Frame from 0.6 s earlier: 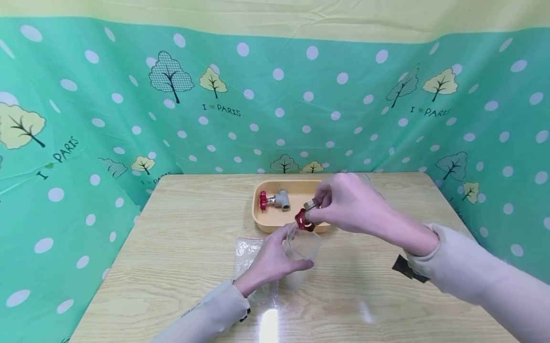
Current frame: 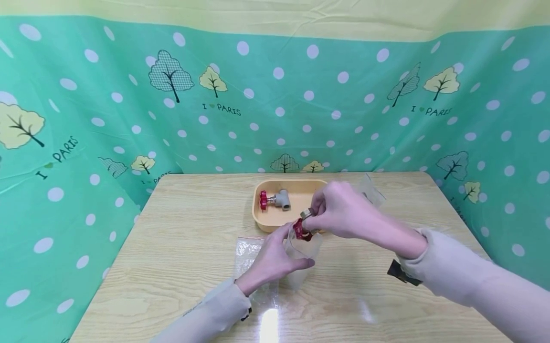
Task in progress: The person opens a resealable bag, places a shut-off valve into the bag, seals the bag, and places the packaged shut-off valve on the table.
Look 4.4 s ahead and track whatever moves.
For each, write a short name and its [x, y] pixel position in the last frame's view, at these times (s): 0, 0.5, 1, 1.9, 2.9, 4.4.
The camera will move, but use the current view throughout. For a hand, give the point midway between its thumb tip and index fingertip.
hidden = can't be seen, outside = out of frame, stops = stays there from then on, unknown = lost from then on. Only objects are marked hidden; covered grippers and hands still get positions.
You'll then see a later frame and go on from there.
shut-off valve with dark red handwheel: [304, 225] [302, 233] [301, 237] [301, 241] stops
right hand: [309, 226] [307, 235] [305, 241] [304, 247] [303, 245] [304, 241]

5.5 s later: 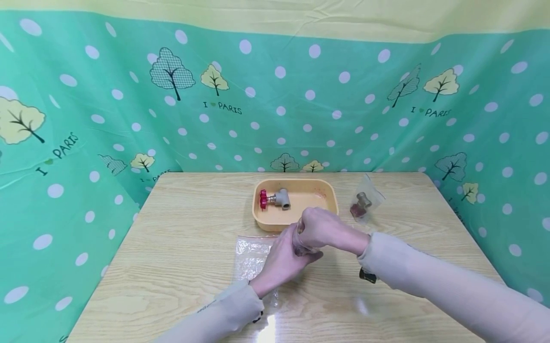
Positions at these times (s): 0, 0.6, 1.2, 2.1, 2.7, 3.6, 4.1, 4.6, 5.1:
shut-off valve with dark red handwheel: [299, 243] [297, 244] [296, 245] [295, 246] [294, 246] [294, 247] [295, 247] [293, 260] [295, 261]
left hand: [311, 242] [310, 242] [310, 244] [309, 245] [308, 245] [306, 250] [306, 247] [294, 237] [294, 237]
right hand: [306, 238] [304, 241] [300, 245] [300, 247] [300, 246] [300, 264] [306, 259] [312, 250] [317, 239]

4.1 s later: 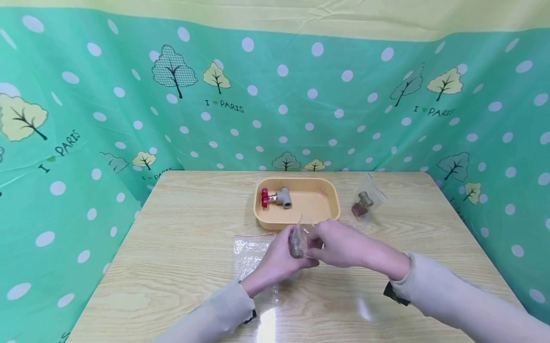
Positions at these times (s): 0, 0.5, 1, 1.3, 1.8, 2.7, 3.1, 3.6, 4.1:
shut-off valve with dark red handwheel: [297, 246] [295, 259] [297, 260] [300, 258] [301, 257] [303, 259] [304, 258] stops
clear resealable bag: [298, 244] [299, 250] [302, 252] [305, 251] [306, 250] [306, 249] stops
left hand: [308, 246] [296, 236] [296, 236] [295, 235] [290, 230] [287, 234] [296, 251] [298, 257] [300, 250]
right hand: [308, 259] [314, 250] [319, 239] [322, 233] [325, 234] [328, 236] [328, 236] [327, 232] [329, 232]

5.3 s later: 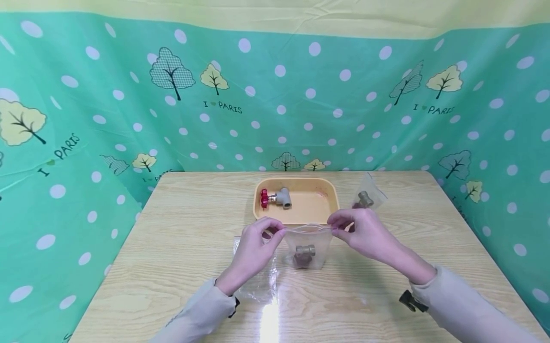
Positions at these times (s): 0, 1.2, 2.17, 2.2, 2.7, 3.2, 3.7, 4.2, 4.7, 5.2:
right hand: [328, 230] [285, 234] [286, 234] [286, 234] [287, 235] [289, 234] [292, 234] [296, 234] stops

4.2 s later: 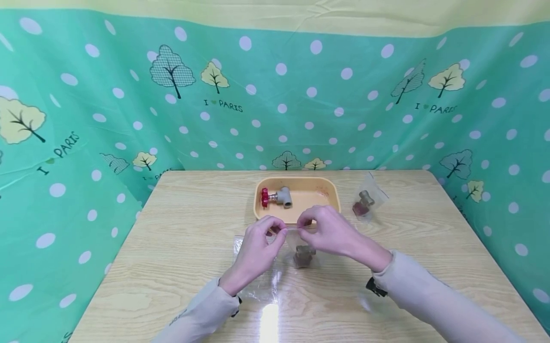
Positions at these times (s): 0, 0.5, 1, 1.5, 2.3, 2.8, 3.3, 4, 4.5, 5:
right hand: [296, 233] [299, 233] [300, 233] [303, 233] [306, 233] [308, 234] [308, 234] [312, 233] [315, 232] [317, 232]

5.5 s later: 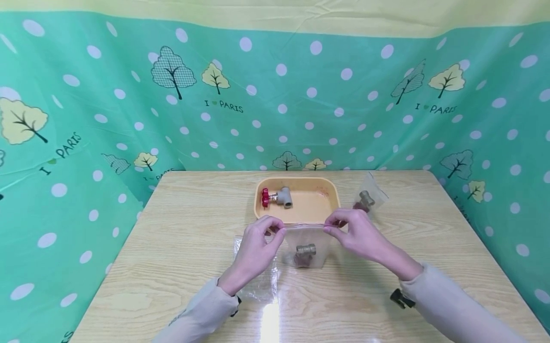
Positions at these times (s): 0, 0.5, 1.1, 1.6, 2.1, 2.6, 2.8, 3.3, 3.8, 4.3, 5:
shut-off valve with dark red handwheel: [305, 254] [305, 255] [305, 255] [305, 255] [307, 255] [315, 246] [317, 247] [329, 244] [343, 242] [367, 237] [390, 236]
clear resealable bag: [307, 247] [307, 246] [307, 246] [306, 246] [307, 246] [316, 241] [321, 241] [335, 237] [352, 236] [375, 232] [399, 230]
right hand: [323, 232] [323, 232] [324, 233] [305, 232] [307, 234] [317, 231] [322, 230] [335, 229] [352, 226] [380, 222] [408, 217]

